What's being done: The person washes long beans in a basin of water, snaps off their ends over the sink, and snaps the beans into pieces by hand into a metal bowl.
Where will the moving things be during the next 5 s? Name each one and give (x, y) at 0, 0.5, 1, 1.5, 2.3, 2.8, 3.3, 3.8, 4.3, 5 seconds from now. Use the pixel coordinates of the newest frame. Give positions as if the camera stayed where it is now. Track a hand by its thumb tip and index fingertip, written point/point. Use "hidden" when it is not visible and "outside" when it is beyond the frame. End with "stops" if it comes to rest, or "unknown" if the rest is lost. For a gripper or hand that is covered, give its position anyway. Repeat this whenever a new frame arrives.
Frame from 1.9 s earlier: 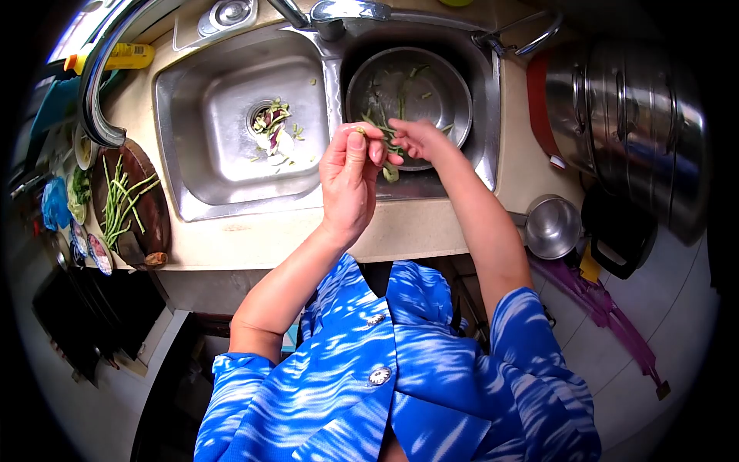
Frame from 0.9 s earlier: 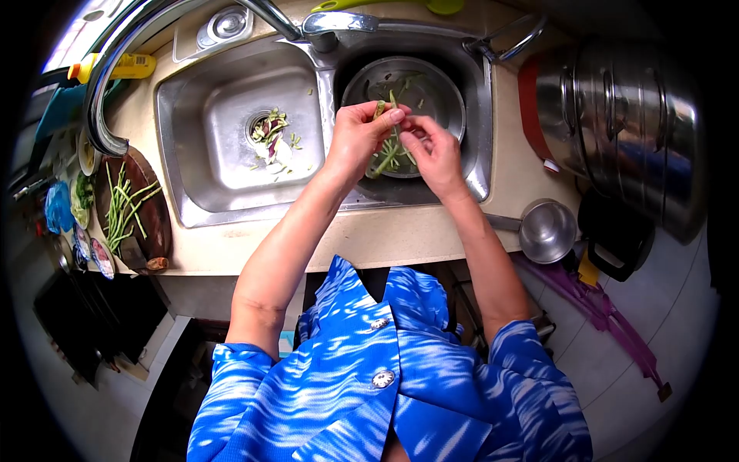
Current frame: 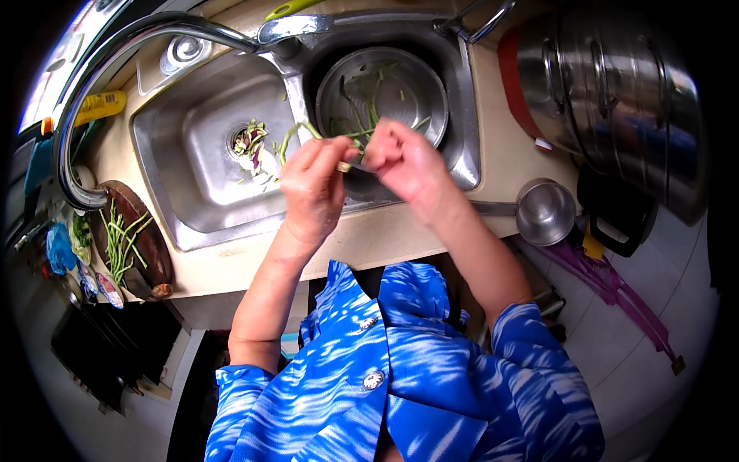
bunch of long beans: (326, 148) (301, 139) (384, 123) (393, 144) (288, 137) (284, 145) (321, 138) (329, 142) (334, 156) (338, 161)
left hand: (333, 157)/(347, 142) (280, 118)/(297, 117) (401, 133)/(397, 118) (404, 143)/(411, 129) (247, 92)/(266, 91) (295, 113)/(292, 101) (345, 145)/(342, 143) (353, 148)/(352, 148) (354, 168)/(350, 164) (358, 176)/(350, 169)
right hand: (383, 120)/(391, 135) (402, 135)/(405, 131) (410, 126)/(404, 125) (410, 120)/(420, 131) (369, 135)/(376, 140) (384, 141)/(372, 143) (402, 105)/(383, 116) (383, 130)/(378, 124) (371, 165)/(373, 160) (369, 170)/(371, 162)

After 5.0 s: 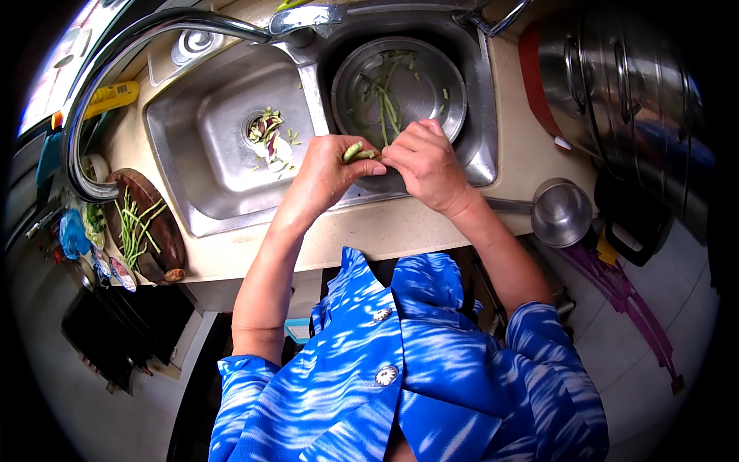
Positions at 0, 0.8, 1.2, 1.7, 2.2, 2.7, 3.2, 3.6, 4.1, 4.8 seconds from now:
bunch of long beans: (358, 152) (332, 195) (269, 176) (372, 75) (382, 77) (327, 134) (224, 237) (201, 252) (197, 240) (179, 244)
left hand: (379, 168)/(371, 160) (354, 211)/(353, 203) (212, 135)/(239, 142) (379, 65)/(371, 64) (395, 66)/(388, 67) (369, 93)/(364, 99) (242, 172)/(253, 176) (210, 199)/(215, 203) (167, 185)/(177, 187) (160, 190)/(167, 187)
right hand: (390, 162)/(392, 155) (401, 196)/(404, 206) (401, 88)/(412, 87) (418, 104)/(423, 108) (420, 105)/(419, 122) (388, 102)/(389, 86) (253, 165)/(239, 163) (213, 193)/(217, 182) (224, 183)/(227, 164) (197, 193)/(214, 202)

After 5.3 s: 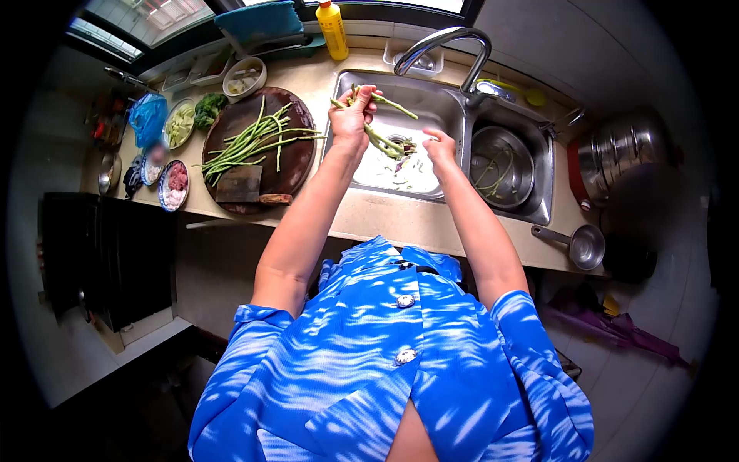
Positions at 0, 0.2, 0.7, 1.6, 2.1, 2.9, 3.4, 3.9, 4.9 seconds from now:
bunch of long beans: (376, 129) (379, 133) (357, 131) (260, 139) (284, 133) hidden hidden hidden hidden
bunch of long beans: (493, 179) (493, 179) (493, 179) (493, 179) (493, 179) (507, 172) (501, 179) (521, 169) (502, 135)
left hand: (367, 86)/(371, 89) (367, 94)/(375, 95) (357, 100)/(365, 96) (285, 148)/(275, 115) (315, 134)/(306, 106) (501, 159)/(504, 155) (498, 165)/(494, 171) (513, 155)/(509, 156) (504, 128)/(511, 132)
right hand: (425, 135)/(425, 139) (415, 125)/(418, 121) (421, 142)/(417, 143) (457, 184)/(452, 189) (496, 191)/(490, 193) (515, 172)/(516, 173) (505, 173)/(506, 177) (530, 167)/(528, 170) (517, 152)/(514, 154)

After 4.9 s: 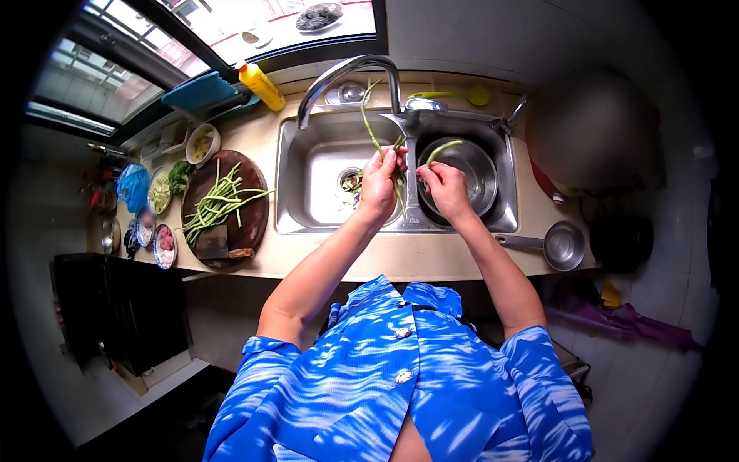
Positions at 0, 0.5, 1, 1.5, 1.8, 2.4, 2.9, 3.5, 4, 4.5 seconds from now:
bunch of long beans: (396, 156) (330, 170) (314, 165) (303, 167) (308, 166) (322, 162) (321, 160) (318, 156) (312, 152) (313, 159)
left hand: (391, 149)/(402, 150) (326, 167)/(336, 166) (317, 164)/(323, 167) (306, 164)/(314, 169) (305, 158)/(311, 164) (326, 167)/(328, 162) (326, 157)/(325, 159) (326, 157)/(327, 158) (326, 162)/(322, 151) (315, 142)/(330, 143)
right hand: (422, 169)/(422, 172) (341, 190)/(341, 191) (321, 173)/(330, 153) (305, 166)/(316, 173) (313, 156)/(318, 165) (326, 161)/(327, 171) (358, 180)/(359, 160) (374, 141)/(366, 136) (349, 120)/(351, 123) (340, 152)/(339, 152)

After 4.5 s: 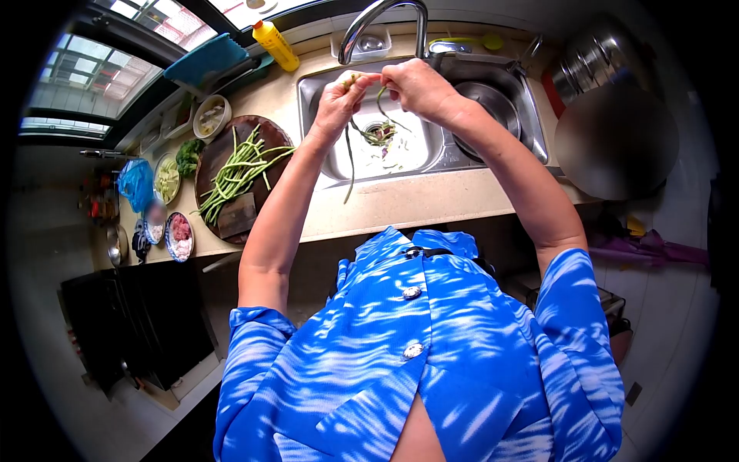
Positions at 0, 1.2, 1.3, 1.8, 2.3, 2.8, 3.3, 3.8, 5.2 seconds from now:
bunch of long beans: (360, 98) (344, 118) (341, 125) (328, 132) (324, 128) (323, 124) (317, 123) (321, 137) (475, 95)
left hand: (366, 79)/(378, 81) (299, 65)/(310, 83) (293, 69)/(303, 86) (271, 85)/(280, 98) (270, 87)/(277, 99) (269, 93)/(276, 100) (258, 95)/(269, 104) (266, 101)/(274, 107) (489, 39)/(491, 50)
right hand: (393, 87)/(392, 87) (380, 107)/(365, 132) (375, 114)/(364, 149) (379, 145)/(369, 163) (381, 148)/(375, 154) (387, 139)/(368, 137) (357, 154)/(350, 157) (364, 157)/(358, 163) (484, 116)/(483, 122)

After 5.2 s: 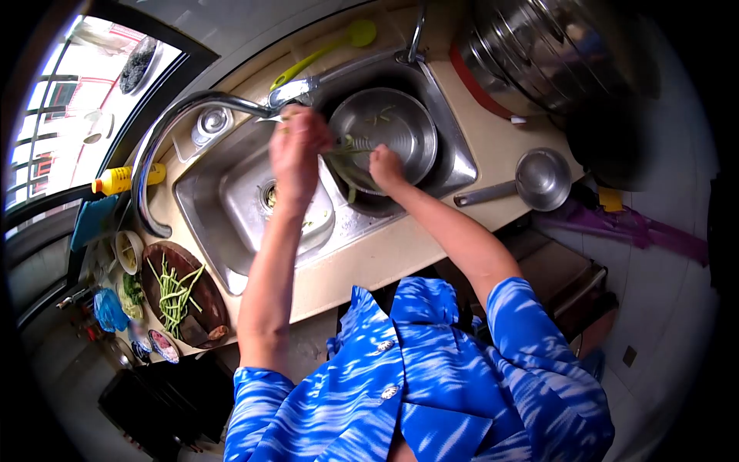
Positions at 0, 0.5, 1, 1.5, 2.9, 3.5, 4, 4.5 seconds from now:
round metal basin: (383, 140) (383, 140) (383, 140) (383, 140) (354, 139) (317, 199) (333, 265) (338, 265)
bunch of long beans: (337, 159) (386, 147) (365, 143) (339, 117) (325, 231) (215, 324) (149, 341) (159, 313)
left hand: (298, 114)/(313, 124) (382, 133)/(381, 131) (364, 124)/(361, 115) (344, 115)/(337, 107) (380, 183)/(372, 185) (223, 309)/(219, 308) (144, 333)/(143, 331) (159, 313)/(157, 308)
right hand: (374, 150)/(375, 155) (387, 164)/(389, 164) (390, 149)/(387, 153) (427, 163)/(428, 164) (365, 145)/(360, 144) (362, 199)/(366, 176) (371, 280)/(384, 286) (375, 274)/(397, 287)

